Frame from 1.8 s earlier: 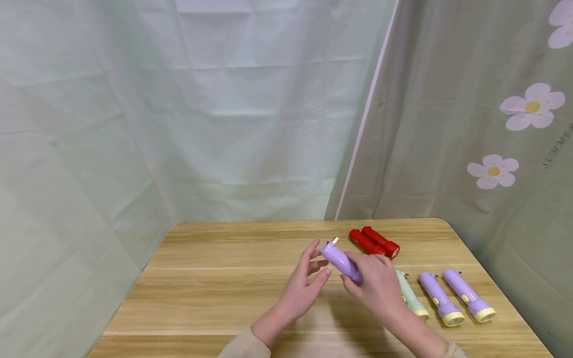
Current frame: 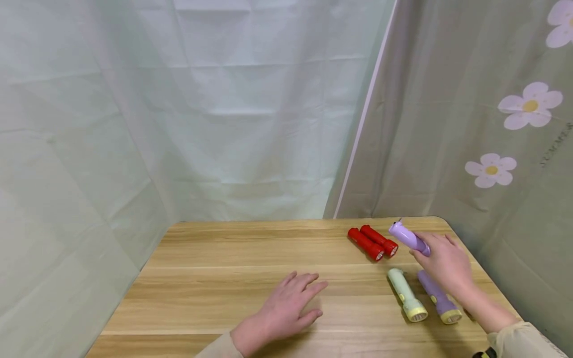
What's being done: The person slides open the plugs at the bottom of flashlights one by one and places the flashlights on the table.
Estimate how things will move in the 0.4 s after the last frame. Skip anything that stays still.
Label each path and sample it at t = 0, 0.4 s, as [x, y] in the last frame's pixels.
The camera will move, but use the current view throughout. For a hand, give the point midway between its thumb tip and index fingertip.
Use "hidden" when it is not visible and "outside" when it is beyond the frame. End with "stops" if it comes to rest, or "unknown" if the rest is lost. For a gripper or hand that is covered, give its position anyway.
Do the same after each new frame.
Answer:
purple flashlight: [413, 241] [432, 235]
right hand: [405, 244] [420, 237]

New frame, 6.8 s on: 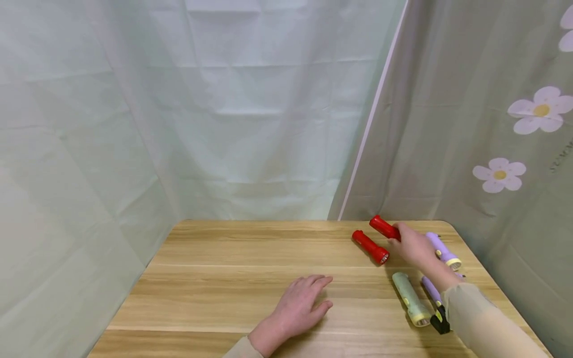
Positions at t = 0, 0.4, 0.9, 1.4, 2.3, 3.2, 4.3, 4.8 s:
red flashlight: [389, 230] [377, 233] [358, 244] [347, 260] [335, 259] [329, 256] stops
left hand: [322, 291] [319, 288] [308, 281] [298, 263] [305, 249] [306, 246] [305, 249] [304, 251]
right hand: [383, 236] [371, 238] [350, 247] [337, 263] [324, 261] [320, 259] stops

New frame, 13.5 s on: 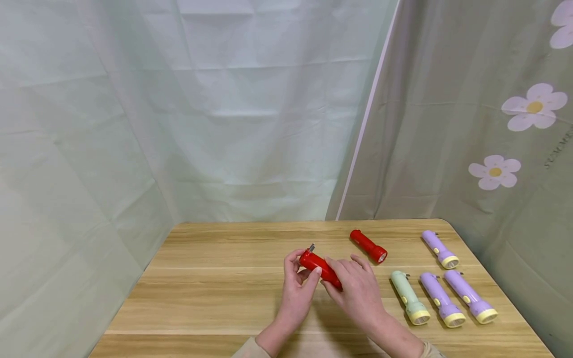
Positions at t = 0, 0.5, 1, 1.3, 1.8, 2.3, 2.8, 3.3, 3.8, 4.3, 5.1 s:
red flashlight: [324, 271] [324, 270] [325, 271] [325, 271] [326, 271] [328, 269] [333, 265] [346, 260] [372, 246] [403, 236] [416, 238]
left hand: [304, 260] [305, 261] [306, 261] [306, 261] [307, 261] [309, 258] [307, 253] [308, 261] [300, 274] [291, 278] [311, 298]
right hand: [315, 271] [316, 272] [318, 272] [318, 272] [319, 272] [321, 270] [326, 267] [339, 262] [365, 251] [396, 242] [410, 248]

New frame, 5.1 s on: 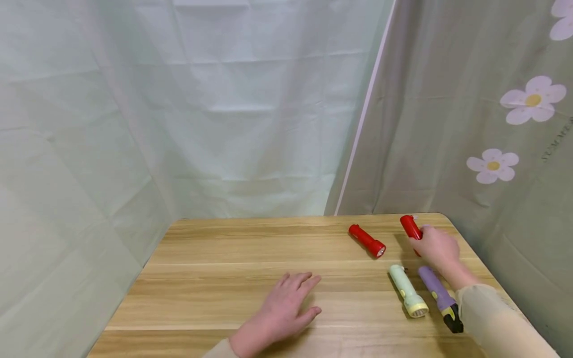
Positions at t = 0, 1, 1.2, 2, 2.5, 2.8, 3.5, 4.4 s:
left hand: [310, 293] [327, 293] [327, 293] unknown
right hand: [408, 242] [405, 251] [405, 251] [407, 248] [397, 238] [384, 234] [359, 239] [358, 246]

